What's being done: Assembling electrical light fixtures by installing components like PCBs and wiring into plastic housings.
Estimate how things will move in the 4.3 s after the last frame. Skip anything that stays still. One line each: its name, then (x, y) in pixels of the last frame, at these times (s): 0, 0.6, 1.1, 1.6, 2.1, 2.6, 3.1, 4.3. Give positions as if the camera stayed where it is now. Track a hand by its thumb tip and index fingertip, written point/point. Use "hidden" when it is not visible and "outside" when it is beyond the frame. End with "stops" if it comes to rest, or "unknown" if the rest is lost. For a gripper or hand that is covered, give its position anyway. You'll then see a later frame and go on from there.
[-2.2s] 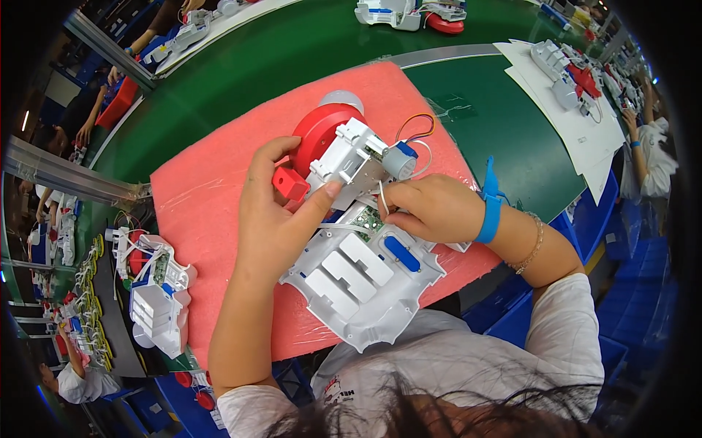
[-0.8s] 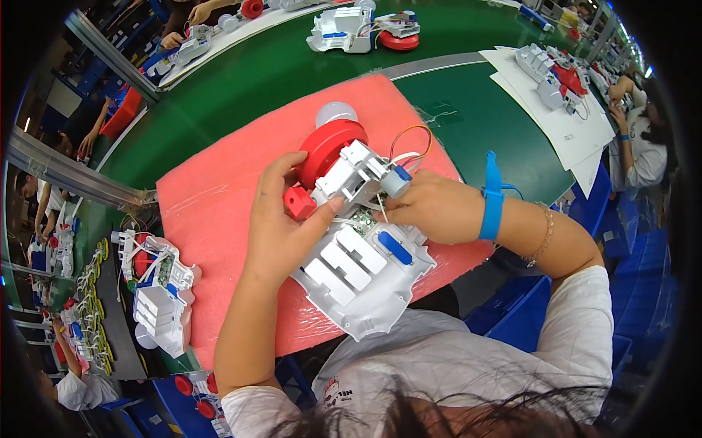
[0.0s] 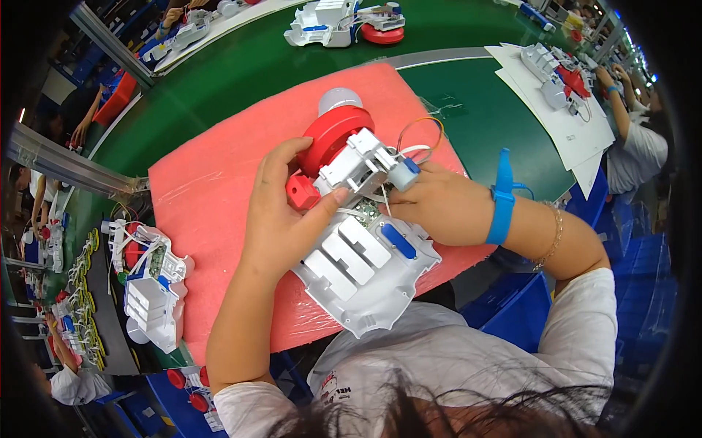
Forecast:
white housing assembly with red motor unit and bulb: (360, 241) (251, 162) (196, 84) (200, 85) (185, 74) stops
white housing assembly with red motor unit and bulb: (331, 25) (331, 25) (331, 25) (324, 12) (316, 196) (368, 226) (384, 219) (395, 208)
left hand: (339, 193)/(306, 142) (223, 111)/(196, 104) (216, 101)/(190, 93) (212, 108)/(201, 99) (283, 74)/(273, 64) (400, 160)/(344, 99) (406, 158)/(337, 85) (408, 161)/(356, 74)
right hand: (409, 223)/(394, 212) (324, 185)/(312, 169) (240, 82)/(234, 64) (332, 46)/(336, 30) (403, 231)/(399, 227) (427, 208)/(437, 199) (418, 199)/(417, 179) (427, 179)/(425, 167)

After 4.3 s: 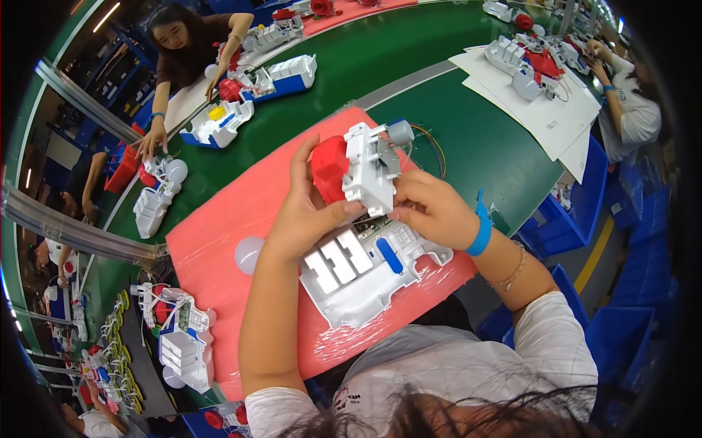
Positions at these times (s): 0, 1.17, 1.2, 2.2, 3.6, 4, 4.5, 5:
white housing assembly with red motor unit and bulb: (362, 252) (382, 247) (382, 248) (414, 237) (449, 212) (452, 207) (450, 210) (456, 208)
left hand: (367, 208)/(315, 135) (392, 188)/(344, 137) (392, 188)/(344, 137) (435, 174)/(384, 126) (436, 156)/(399, 110) (439, 153)/(398, 106) (437, 151)/(398, 106) (447, 154)/(419, 107)
right hand: (398, 215)/(394, 205) (411, 223)/(408, 215) (411, 222)/(408, 214) (443, 212)/(443, 205) (463, 173)/(459, 162) (466, 206)/(459, 202) (458, 197)/(452, 192) (464, 197)/(459, 194)

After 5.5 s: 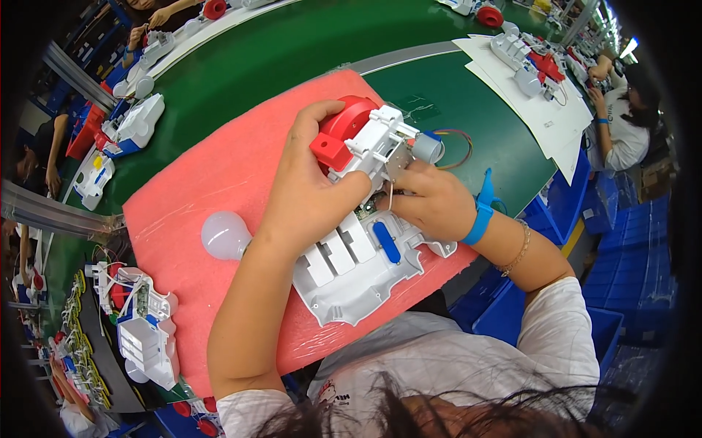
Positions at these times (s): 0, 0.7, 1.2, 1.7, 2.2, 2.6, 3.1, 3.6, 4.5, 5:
white housing assembly with red motor unit and bulb: (360, 241) (384, 229) (385, 220) stops
yellow round speaker with white wire: hidden hidden hidden (88, 336) (68, 368) (580, 351) (625, 263) (576, 172) (459, 150) (377, 211)
left hand: (359, 172)/(337, 108) (388, 161)/(366, 99) (181, 238)/(156, 205) (104, 334)/(93, 331) (63, 349)/(69, 322) (247, 244)/(329, 201) (344, 199)/(380, 185) (484, 100)/(477, 121) (370, 121)/(374, 122) (337, 189)/(318, 168)
right hand: (396, 209)/(388, 205) (420, 206)/(405, 200) (485, 170)/(477, 165) (479, 158)/(471, 154) (500, 158)/(472, 133) (537, 194)/(480, 203) (560, 255)/(522, 267) (414, 205)/(400, 197) (384, 202)/(381, 194) (375, 197)/(372, 189)

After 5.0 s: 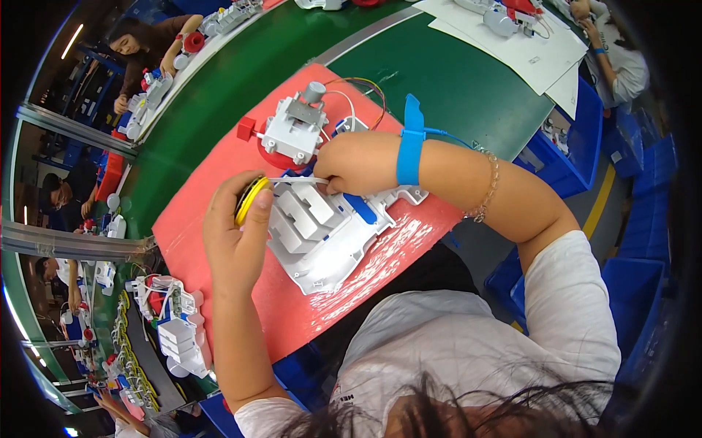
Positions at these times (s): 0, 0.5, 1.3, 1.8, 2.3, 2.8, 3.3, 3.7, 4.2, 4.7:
white housing assembly with red motor unit and bulb: (318, 217) (327, 219) (159, 103) (233, 81) (170, 144) stops
white housing assembly with red motor unit and bulb: (327, 3) (327, 3) (327, 3) outside (245, 11) (303, 187) (292, 191) (224, 183) (158, 207) (218, 213)
yellow round speaker with white wire: (252, 200) (174, 144) (133, 111) (229, 55) stops
left hand: (268, 191)/(260, 178) (320, 233)/(299, 179) (152, 107)/(136, 117) (227, 65)/(195, 62) (183, 135)/(166, 118) (298, 182)/(285, 151) (343, 114)/(329, 110) (308, 122)/(271, 112) (334, 132)/(265, 103) (329, 154)/(280, 103)
right hand: (331, 190)/(331, 184) (331, 190)/(327, 184) (347, 72)/(341, 70) (299, 39)/(290, 24) (335, 59)/(317, 53) (415, 181)/(400, 181) (380, 104)/(373, 95) (416, 103)/(399, 74) (351, 196)/(351, 191) (365, 196)/(358, 189)

